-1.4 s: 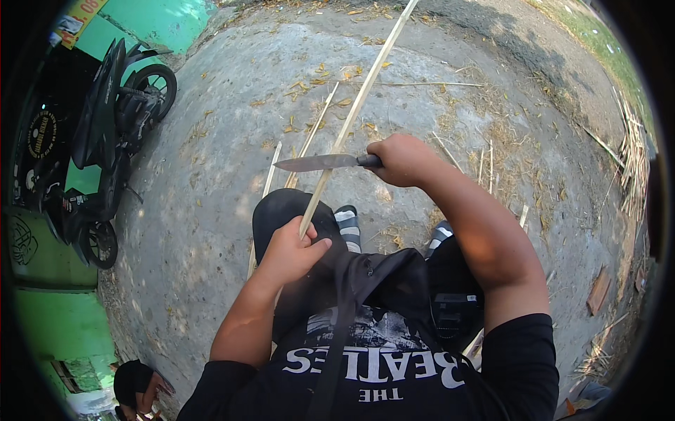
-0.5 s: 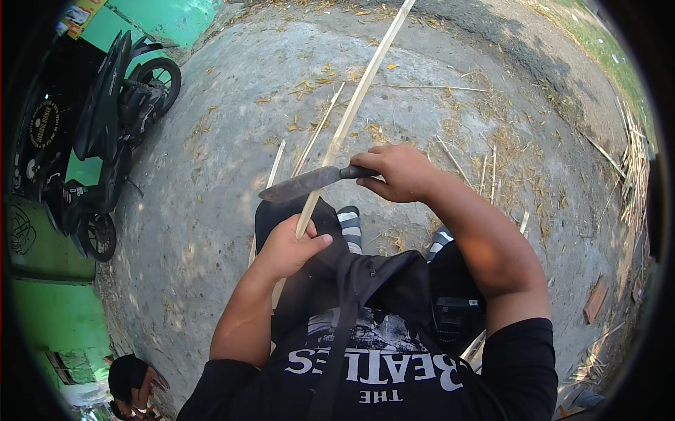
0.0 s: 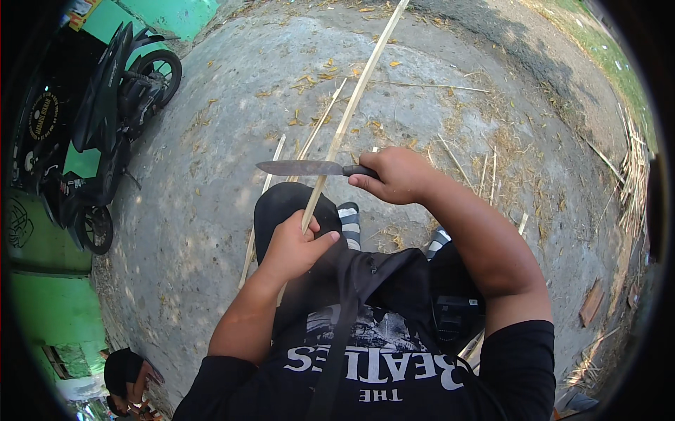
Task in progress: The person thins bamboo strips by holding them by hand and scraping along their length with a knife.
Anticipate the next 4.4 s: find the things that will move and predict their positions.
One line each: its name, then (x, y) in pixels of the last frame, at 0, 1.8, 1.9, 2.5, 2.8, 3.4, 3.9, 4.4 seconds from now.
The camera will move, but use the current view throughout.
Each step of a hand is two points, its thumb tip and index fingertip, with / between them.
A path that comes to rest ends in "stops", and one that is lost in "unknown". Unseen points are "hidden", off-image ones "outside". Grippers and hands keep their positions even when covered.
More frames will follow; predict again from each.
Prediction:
large knife with black handle: (319, 168) (332, 160) (328, 167) (331, 162) (334, 163) (335, 163) (324, 177) (358, 119)
long pale bamboo strip: (344, 124) (346, 136) (345, 136) (343, 136) (345, 135) (345, 136) (339, 137) (348, 139)
right hand: (352, 179)/(375, 173) (363, 176)/(383, 176) (361, 179)/(382, 178) (359, 179)/(379, 178) (362, 176)/(381, 176) (363, 178)/(385, 176) (358, 188)/(381, 182) (379, 151)/(398, 157)

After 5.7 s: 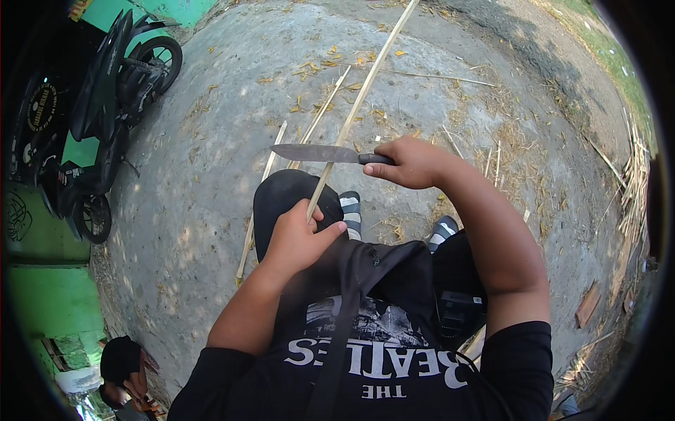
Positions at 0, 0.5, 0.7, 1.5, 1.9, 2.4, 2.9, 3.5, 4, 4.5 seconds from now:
large knife with black handle: (332, 154) (333, 155) (339, 137) (338, 136) (331, 149) (332, 144) (314, 149) (343, 124) (335, 143) (338, 130)
long pale bamboo strip: (347, 125) (354, 124) (347, 119) (337, 117) (334, 116) (330, 116) (341, 113) (341, 101) stops
left hand: (343, 227)/(316, 223) (342, 228)/(317, 223) (337, 223)/(314, 221) (336, 221)/(313, 219) (333, 221)/(308, 220) (330, 223)/(308, 221) (328, 229)/(313, 219) (321, 208)/(315, 199) stops
right hand: (366, 167)/(385, 167) (374, 171)/(385, 161) (381, 160)/(385, 146) (371, 156)/(389, 150) (366, 164)/(384, 156) (369, 162)/(384, 151) (358, 165)/(369, 152) (375, 145)/(386, 141) (370, 161)/(378, 143) (372, 147)/(388, 137)

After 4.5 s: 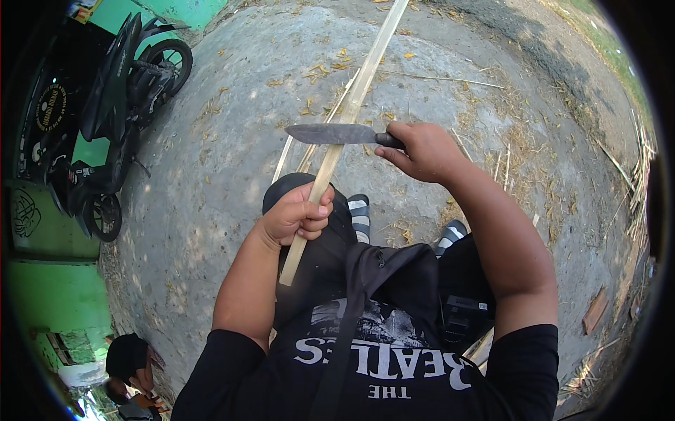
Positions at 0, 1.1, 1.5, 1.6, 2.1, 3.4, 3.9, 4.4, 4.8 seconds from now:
large knife with black handle: (346, 134) (364, 117) (352, 138) (336, 153) (366, 108) (355, 139) (350, 129) (334, 152) (338, 148)
long pale bamboo strip: (352, 105) (366, 107) (369, 110) (364, 110) (365, 102) (361, 101) (361, 107) (369, 108) (372, 109)
left hand: (323, 212)/(321, 201) (336, 225)/(326, 207) (340, 225)/(328, 209) (337, 228)/(326, 211) (334, 227)/(322, 209) (334, 230)/(320, 211) (338, 230)/(323, 210) stops
right hand: (380, 151)/(396, 141) (392, 138)/(405, 138) (384, 151)/(398, 148) (377, 158)/(392, 154) (391, 139)/(399, 139) (394, 149)/(398, 145) (386, 147)/(391, 146) (383, 156)/(388, 153) (386, 161)/(387, 158)

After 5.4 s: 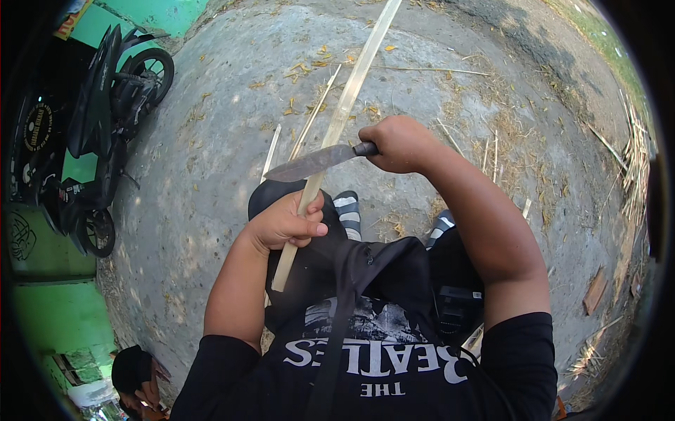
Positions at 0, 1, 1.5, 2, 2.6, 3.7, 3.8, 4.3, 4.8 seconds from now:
large knife with black handle: (322, 160) (334, 145) (327, 156) (345, 118) (400, 69) (435, 52) (435, 51) (414, 52) (310, 186)
long pale bamboo strip: (344, 107) (342, 103) (349, 105) (356, 103) (337, 106) (372, 128) (370, 128) (363, 129) (334, 153)
left hand: (325, 230)/(308, 209) (322, 228)/(306, 206) (321, 236)/(306, 212) (323, 236)/(308, 213) (322, 232)/(307, 210) (322, 261)/(303, 249) (312, 261)/(293, 249) (290, 278)/(273, 283) (269, 287)/(276, 305)
right hand: (376, 155)/(376, 150) (379, 150)/(381, 147) (377, 147)/(381, 142) (385, 132)/(390, 130) (401, 113)/(409, 123) (393, 88)/(403, 103) (388, 92)/(405, 105) (377, 101)/(389, 114) (355, 195)/(366, 184)

